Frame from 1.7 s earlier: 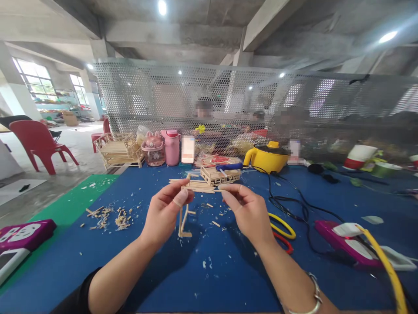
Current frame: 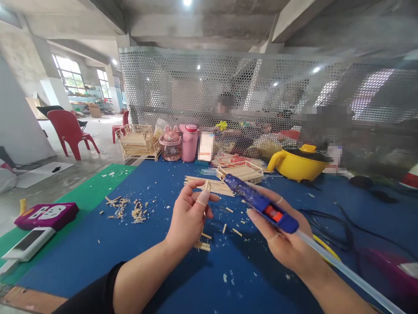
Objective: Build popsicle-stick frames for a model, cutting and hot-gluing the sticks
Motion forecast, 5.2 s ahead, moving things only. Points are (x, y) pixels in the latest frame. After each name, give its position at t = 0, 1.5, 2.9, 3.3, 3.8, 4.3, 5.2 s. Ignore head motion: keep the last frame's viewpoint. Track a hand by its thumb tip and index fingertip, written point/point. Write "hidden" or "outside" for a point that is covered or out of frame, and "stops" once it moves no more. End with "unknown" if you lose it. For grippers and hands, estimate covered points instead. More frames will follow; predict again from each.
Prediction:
wooden stick frame: (204, 222) (202, 223) (203, 224) (205, 226) (205, 227) (216, 227) (220, 231)
blue hot glue gun: (260, 202) (259, 212) (258, 170) stops
short wooden stick piece: (237, 232) (237, 232) (237, 232) (242, 226) (238, 224) (232, 204) (233, 202)
left hand: (211, 187)/(206, 183) (206, 185)/(203, 190) (208, 186)/(203, 188) (210, 189)/(206, 189) (212, 190)/(206, 190) (221, 205)/(215, 186) (221, 210)/(221, 191)
right hand: (252, 206)/(250, 184) (252, 219)/(249, 198) (248, 221)/(247, 223) (240, 220)/(242, 224) (239, 225)/(237, 217) (243, 208)/(246, 206) (242, 208)/(250, 211)

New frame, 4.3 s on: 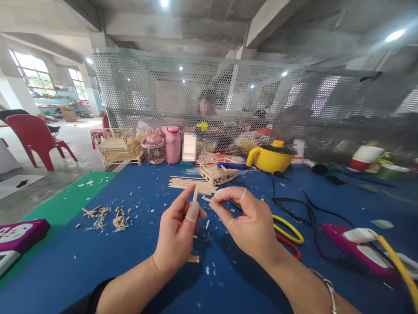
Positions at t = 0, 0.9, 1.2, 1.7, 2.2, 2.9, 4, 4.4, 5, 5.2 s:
wooden stick frame: (195, 222) (198, 226) (199, 226) (200, 221) (203, 206) (210, 197) (211, 202) (219, 211) (245, 238) (239, 246)
left hand: (197, 202)/(193, 185) (198, 206)/(199, 188) (198, 206)/(198, 189) (200, 211)/(201, 190) (199, 210)/(201, 193) (208, 215)/(211, 198) (201, 200)/(203, 200) (213, 215)/(212, 212) (216, 236)/(221, 209) (217, 240)/(223, 219)
right hand: (216, 202)/(219, 199) (217, 201)/(221, 204) (217, 203)/(217, 211) (218, 204)/(219, 210) (212, 208)/(210, 201) (217, 213)/(218, 200) (244, 184)/(242, 178) (227, 191)/(217, 188) (222, 212)/(217, 219) (217, 216)/(211, 223)

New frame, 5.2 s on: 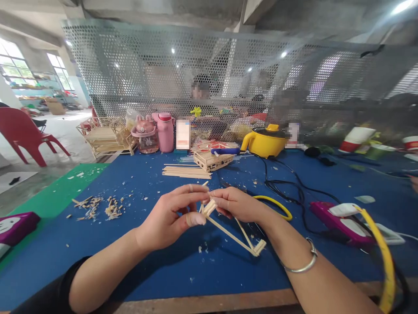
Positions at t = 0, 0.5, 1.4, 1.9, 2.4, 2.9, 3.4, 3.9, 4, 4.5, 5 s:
wooden stick frame: (230, 225) (198, 186) (193, 190) (193, 190) (192, 189) (189, 189) (182, 182) (187, 212) (191, 211) stops
left hand: (207, 220)/(213, 200) (205, 203)/(202, 198) (202, 206)/(199, 203) (200, 206)/(197, 202) (198, 201)/(199, 195) (200, 209)/(201, 193) (180, 185)/(192, 170) (207, 186)/(208, 190) (209, 183)/(212, 189) (203, 197)/(212, 188) (207, 194)/(213, 192)
right hand: (209, 199)/(205, 206) (213, 187)/(206, 184) (201, 196)/(199, 200) (200, 195)/(199, 199) (198, 197)/(194, 200) (199, 196)/(193, 199) (208, 192)/(204, 180) (207, 198)/(211, 183) (211, 193)/(213, 183) (208, 196)/(211, 190) (208, 196)/(211, 191)

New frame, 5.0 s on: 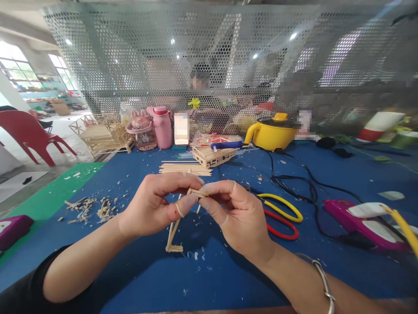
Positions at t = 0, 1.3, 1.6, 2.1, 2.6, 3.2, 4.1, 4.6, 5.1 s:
wooden stick frame: (178, 218) (192, 200) (192, 195) (190, 195) (193, 189) (183, 191) (174, 183) stops
left hand: (197, 198)/(205, 194) (193, 199)/(199, 180) (192, 203)/(200, 190) (190, 202)/(198, 190) (186, 198)/(199, 185) (178, 187)/(199, 171) (191, 202)/(197, 192) (192, 202)/(197, 202) (192, 197)/(194, 203)
right hand: (199, 200)/(202, 193) (201, 195)/(209, 191) (199, 199)/(204, 196) (199, 202)/(208, 180) (200, 195)/(208, 176) (209, 185)/(206, 175) (199, 191)/(190, 188) (199, 194)/(189, 191) (198, 195)/(187, 194)

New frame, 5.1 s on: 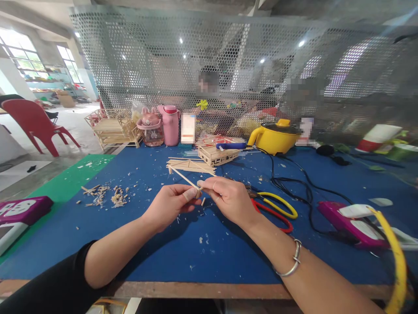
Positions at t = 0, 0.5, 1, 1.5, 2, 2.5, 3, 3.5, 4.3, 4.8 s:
wooden stick frame: (185, 178) (184, 181) (180, 176) (179, 176) (181, 180) (186, 181) (186, 183) (192, 188) (199, 161) (181, 184)
left hand: (202, 188)/(203, 194) (202, 188)/(202, 194) (201, 186)/(200, 190) (202, 188)/(201, 192) (206, 194)/(206, 187) (184, 187)/(179, 193) (190, 193)/(199, 191) (184, 183)/(191, 178) (193, 170)/(198, 174) (209, 191)/(211, 190)
right hand: (207, 187)/(197, 186) (205, 188)/(196, 186) (203, 186)/(195, 184) (203, 186)/(196, 184) (203, 185)/(197, 182) (204, 189)/(196, 188) (197, 194)/(195, 194) (207, 191)/(196, 186) (215, 182)/(208, 179) (210, 181)/(207, 177)

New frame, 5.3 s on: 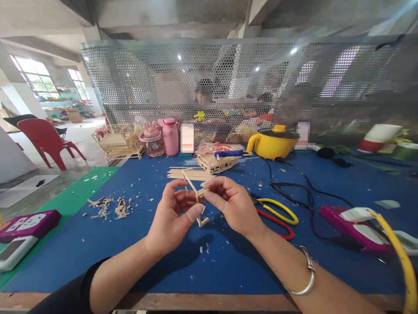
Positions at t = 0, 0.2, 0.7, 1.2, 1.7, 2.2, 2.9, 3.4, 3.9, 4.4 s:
wooden stick frame: (196, 197) (197, 201) (201, 200) (196, 192) (189, 182) (182, 185) (183, 195) (190, 200) (190, 199) (181, 192)
short wooden stick piece: hidden hidden hidden hidden (208, 194) (208, 194) (207, 184) (198, 190) (198, 192) (218, 206)
left hand: (201, 205)/(194, 184) (198, 202)/(199, 189) (195, 202)/(198, 191) (195, 199)/(198, 189) (186, 193)/(192, 187) (177, 183)/(176, 173) (183, 189)/(185, 180) (190, 199)/(193, 189) (191, 199)/(193, 192) (182, 190)/(183, 182)
right hand: (204, 193)/(206, 186) (203, 195)/(205, 186) (202, 197)/(209, 182) (201, 194)/(210, 176) (213, 194)/(212, 181) (215, 176)/(223, 192) (211, 183)/(206, 180) (204, 198)/(196, 195) (195, 196)/(197, 193) (218, 201)/(213, 199)

